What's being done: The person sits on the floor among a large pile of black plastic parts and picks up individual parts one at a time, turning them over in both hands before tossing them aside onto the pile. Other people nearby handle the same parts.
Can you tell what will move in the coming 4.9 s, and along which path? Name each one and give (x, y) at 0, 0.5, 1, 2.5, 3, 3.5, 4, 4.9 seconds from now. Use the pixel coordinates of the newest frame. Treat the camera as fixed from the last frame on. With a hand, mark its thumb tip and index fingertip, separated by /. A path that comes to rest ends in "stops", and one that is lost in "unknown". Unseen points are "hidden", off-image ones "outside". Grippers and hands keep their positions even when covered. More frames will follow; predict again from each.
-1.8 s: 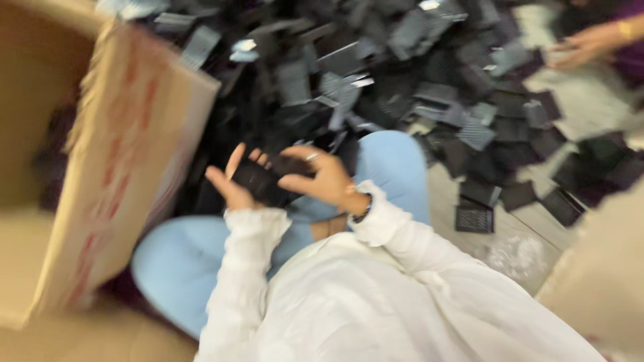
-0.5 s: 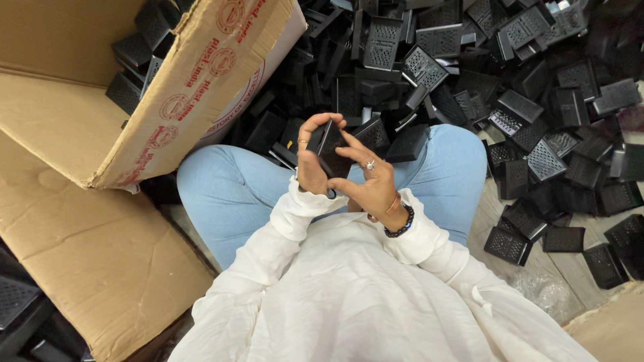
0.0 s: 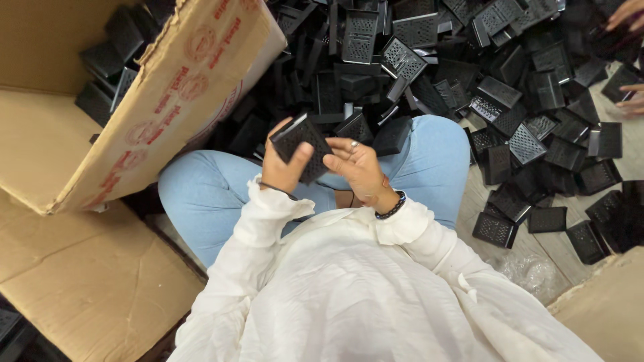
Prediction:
black perforated plastic tray: (354, 130) (352, 130) (303, 177) (317, 166) (295, 150) (307, 148) (294, 152) (66, 13)
black plastic cover: (392, 135) (392, 135) (392, 135) (347, 111) (320, 137) (323, 144) (310, 150) (70, 7)
left hand: (306, 147)/(296, 122) (69, 30)/(3, 5) (291, 153)/(301, 123) (321, 131)/(326, 126) (257, 114)/(287, 107) (275, 130)/(287, 119) (285, 131)/(282, 121) (75, 19)/outside
right hand: (326, 160)/(320, 144) (343, 150)/(367, 108) (322, 161)/(314, 172) (360, 113)/(368, 122) (305, 162)/(311, 133) (305, 174)/(306, 145) (309, 164)/(303, 143) (365, 106)/(368, 91)

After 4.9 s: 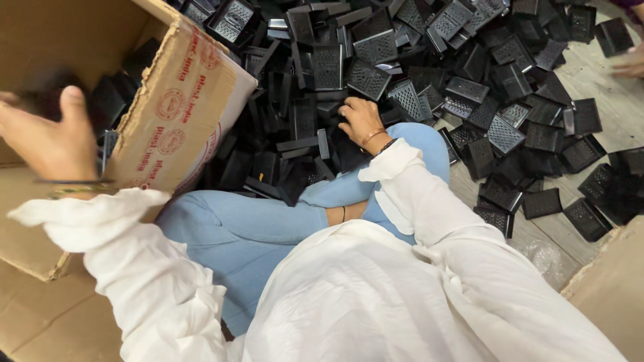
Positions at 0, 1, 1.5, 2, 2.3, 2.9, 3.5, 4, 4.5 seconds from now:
black perforated plastic tray: (347, 141) (264, 172) (272, 175) (284, 167) (271, 168) (290, 166) (292, 144) (288, 139) hidden
black plastic cover: hidden hidden (380, 69) (291, 155) (292, 158) (292, 164) (292, 144) (288, 139) hidden
left hand: (59, 98)/outside (240, 152)/(249, 140) (256, 155)/(256, 149) (284, 146)/(286, 134) (239, 145)/(262, 128) (284, 153)/(276, 140) (305, 169)/(299, 155) (280, 162)/(264, 152) (180, 120)/(143, 98)
right hand: (342, 124)/(343, 111) (437, 107)/(445, 99) (386, 78)/(392, 66) (297, 174)/(291, 147) (292, 182)/(292, 153) (294, 189)/(292, 159) (318, 154)/(315, 139) (333, 135)/(329, 115) (377, 77)/(396, 71)

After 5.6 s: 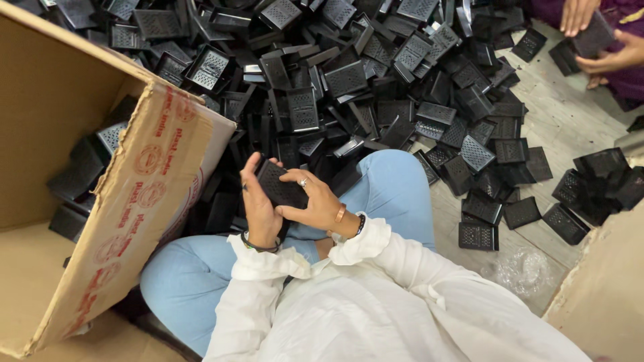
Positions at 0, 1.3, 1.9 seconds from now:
black rectangular plastic part: (282, 186) (275, 205) (220, 191)
left hand: (245, 175)/(258, 157) (268, 195)/(257, 185) (216, 186)/(176, 184)
right hand: (281, 210)/(284, 175) (281, 227)/(277, 200) (301, 194)/(297, 180)

